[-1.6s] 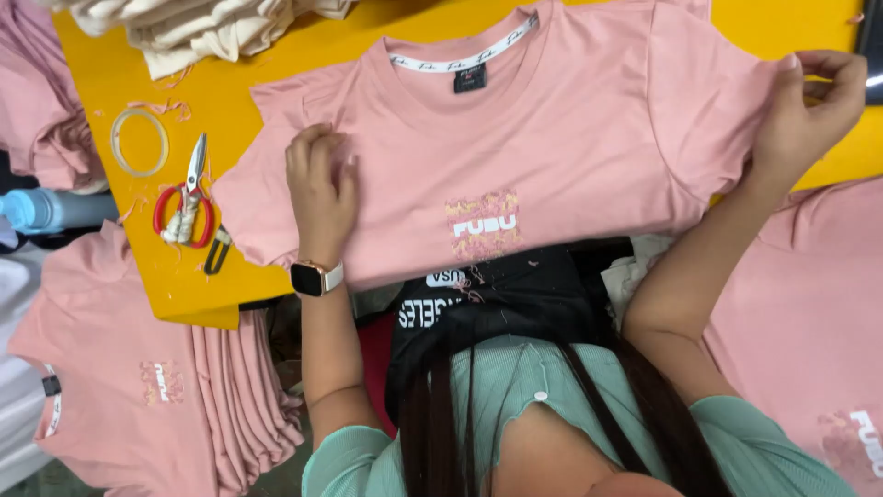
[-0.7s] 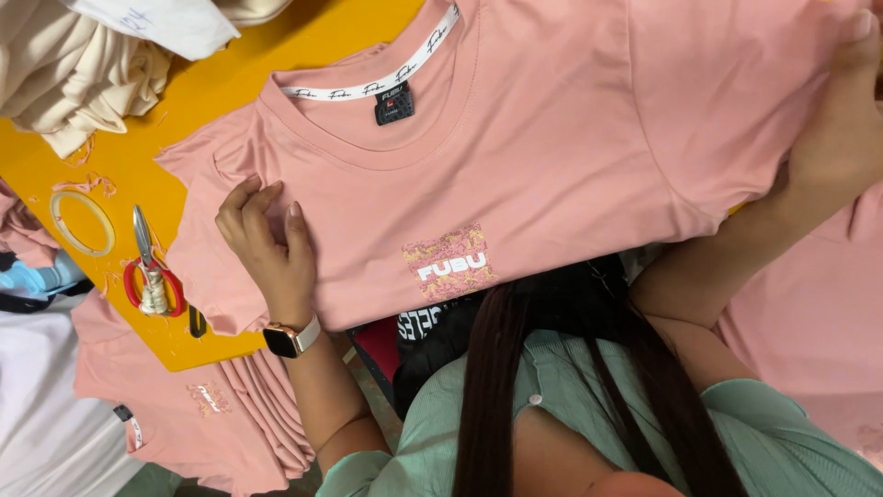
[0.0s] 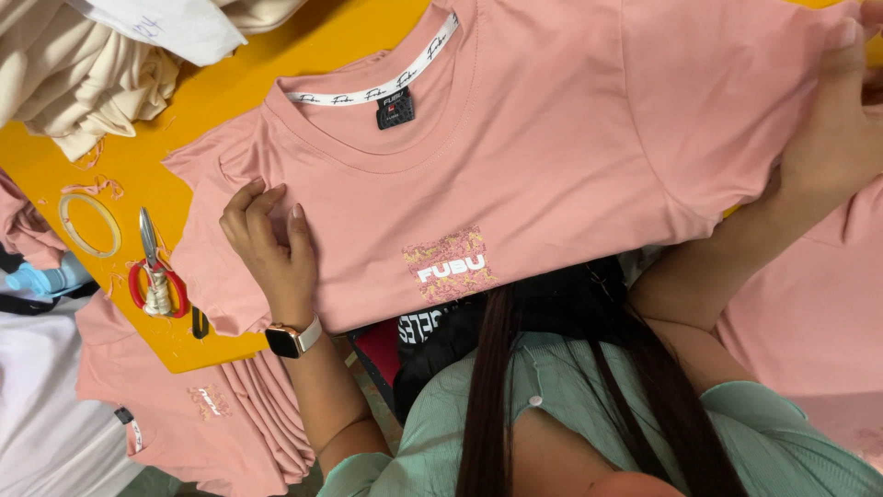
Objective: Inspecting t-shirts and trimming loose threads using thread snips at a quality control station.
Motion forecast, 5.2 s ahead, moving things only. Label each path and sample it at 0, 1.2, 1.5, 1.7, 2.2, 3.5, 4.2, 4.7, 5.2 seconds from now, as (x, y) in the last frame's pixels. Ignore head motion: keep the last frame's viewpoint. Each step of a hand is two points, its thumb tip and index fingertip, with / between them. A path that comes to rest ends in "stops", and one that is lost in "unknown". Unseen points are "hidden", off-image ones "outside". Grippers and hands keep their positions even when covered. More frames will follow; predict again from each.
pink FUBU t-shirt: (441, 182) (444, 184) (446, 183) (446, 182) (450, 180) (452, 131) (368, 176) (380, 171) (417, 204)
left hand: (292, 208)/(280, 191) (295, 212)/(283, 195) (296, 213)/(284, 196) (296, 213)/(286, 196) (300, 208)/(288, 193) (238, 70)/(240, 79) (165, 167)/(159, 147) (180, 144)/(176, 154) (284, 207)/(280, 224)
right hand: (847, 25)/(855, 12) (850, 18)/(866, 18) (859, 29)/(875, 16) outside outside unknown

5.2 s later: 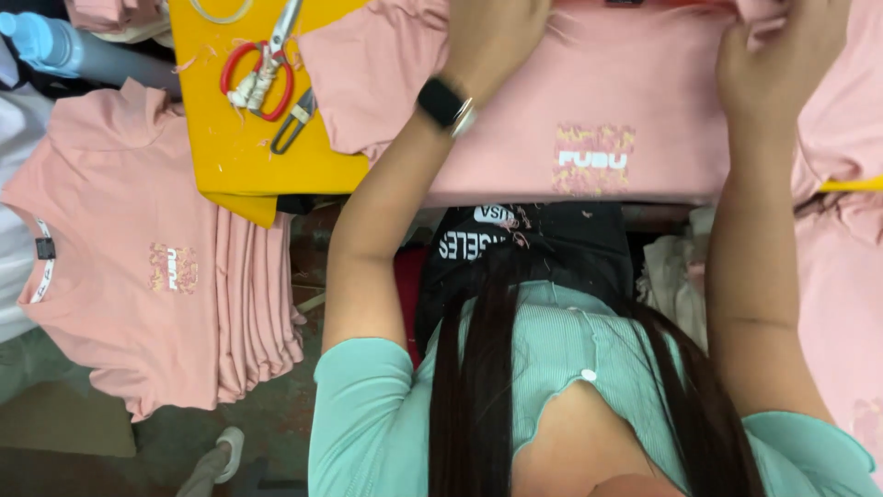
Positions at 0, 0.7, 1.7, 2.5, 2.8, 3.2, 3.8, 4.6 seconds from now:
pink FUBU t-shirt: (600, 90) (603, 118) (590, 110) (586, 114) (596, 127) stops
small black thread snips: (295, 120) (295, 120) (295, 120) (506, 90) (584, 97) (593, 103) (597, 102) (602, 108)
left hand: (525, 17)/(516, 30) (517, 142)/(507, 108) (492, 100)/(501, 85) (492, 101)/(480, 98) (583, 101)/(576, 87) (588, 105)/(586, 92) (583, 98)/(581, 93) (607, 103)/(593, 101)
right hand: (747, 20)/outside (702, 150)/(729, 133) (724, 93)/(720, 84) (639, 86)/(650, 81) (636, 90)/(647, 84) (633, 93)/(643, 86) (633, 92)/(645, 86) (637, 100)/(639, 84)

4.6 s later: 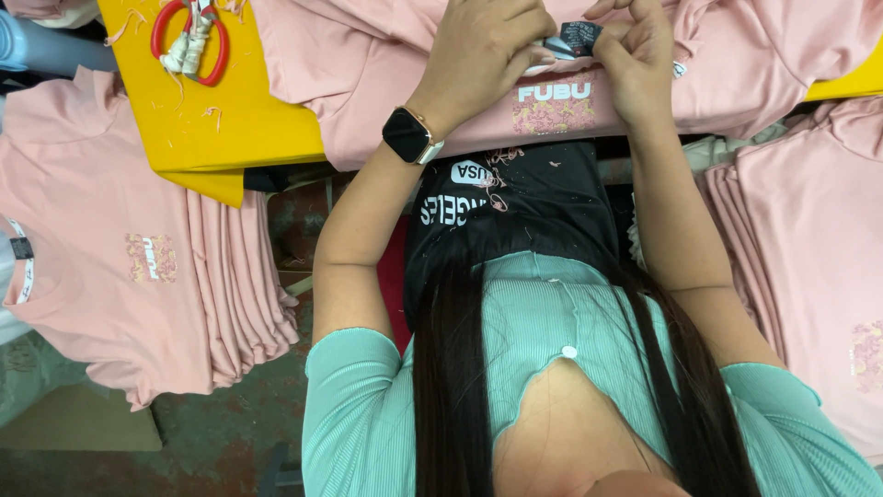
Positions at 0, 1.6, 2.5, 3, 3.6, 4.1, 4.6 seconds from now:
pink FUBU t-shirt: (555, 76) (570, 27) (594, 39) (589, 60) (584, 61) (566, 66) (545, 43)
small black thread snips: (549, 46) (235, 95) stops
left hand: (556, 40)/(540, 40) (683, 73)/(686, 73) unknown
right hand: (596, 38)/(595, 18) outside (724, 73)/(695, 36) (729, 61)/(712, 17) (716, 58)/(707, 15) outside (500, 96)/(506, 96)

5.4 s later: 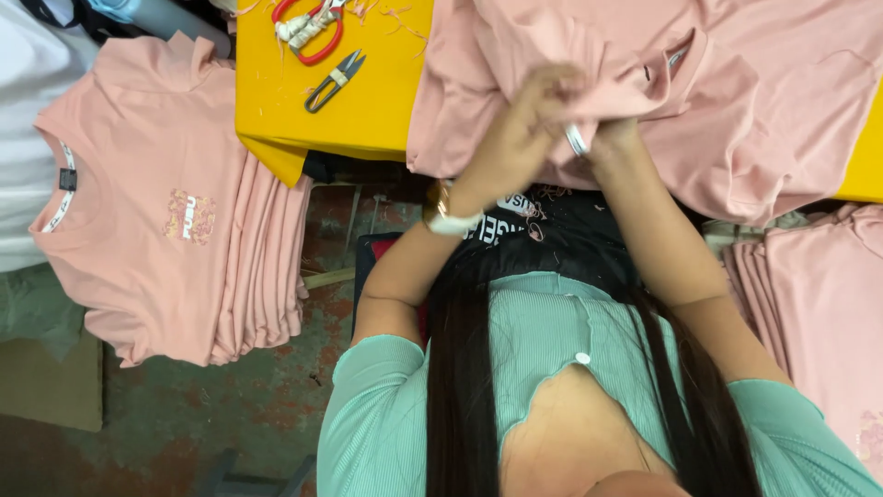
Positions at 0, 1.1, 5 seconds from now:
pink FUBU t-shirt: (635, 83) (655, 82) (621, 123)
left hand: (554, 125)/(572, 75) (510, 71)/(515, 24) (561, 89)/(572, 64)
right hand: (579, 87)/(568, 63) outside unknown

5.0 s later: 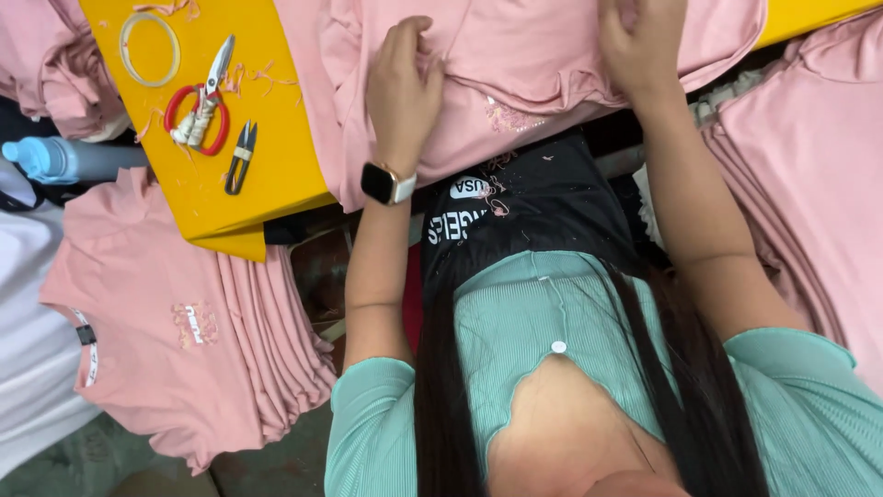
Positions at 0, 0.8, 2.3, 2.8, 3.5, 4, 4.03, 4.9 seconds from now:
pink FUBU t-shirt: (517, 69) (532, 51) (517, 70) (516, 64) (508, 54) (522, 54) (519, 55) (493, 51)
left hand: (444, 64)/(441, 37) (512, 81)/(507, 66) (484, 104)/(499, 69) (455, 78)/(467, 48) (441, 36)/(449, 23) (460, 50)/(472, 38) (458, 49)/(471, 37) (302, 85)/(301, 78)

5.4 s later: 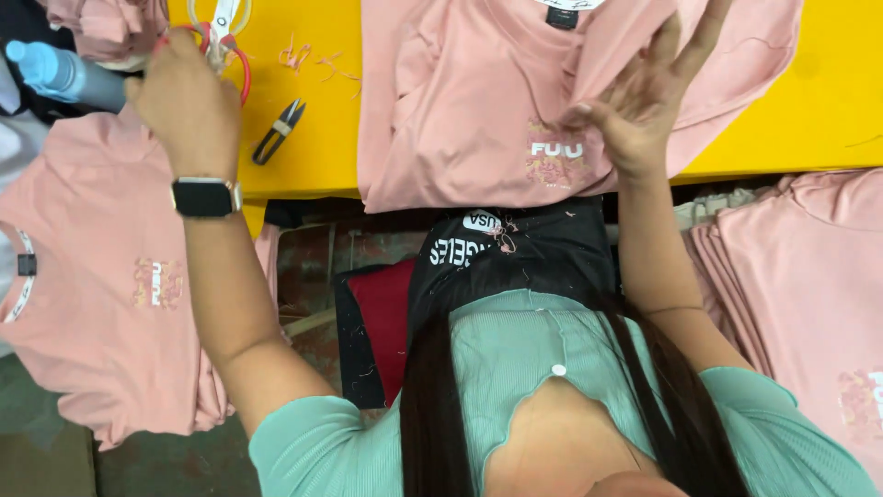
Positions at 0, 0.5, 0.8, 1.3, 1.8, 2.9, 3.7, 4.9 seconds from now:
pink FUBU t-shirt: (545, 97) (541, 93) (540, 101) (538, 95) (521, 107) stops
red-handled scissors: (217, 41) (550, 96) (561, 122) (573, 115) (551, 127) (580, 154) (585, 151) (589, 148)
left hand: (224, 74)/(206, 56) (584, 122)/(565, 102) (588, 149)/(577, 135) (575, 138)/(582, 112) (565, 158)/(565, 127) (555, 188)/(560, 154) (566, 187)/(573, 154) (566, 187)/(576, 146)
right hand: (573, 100)/(726, 5) (588, 125)/(679, 40) (731, 111)/(824, 29) (628, 110)/(668, 94) (598, 123)/(630, 72) (629, 118)/(696, 61) (628, 123)/(686, 67) (639, 113)/(688, 62)

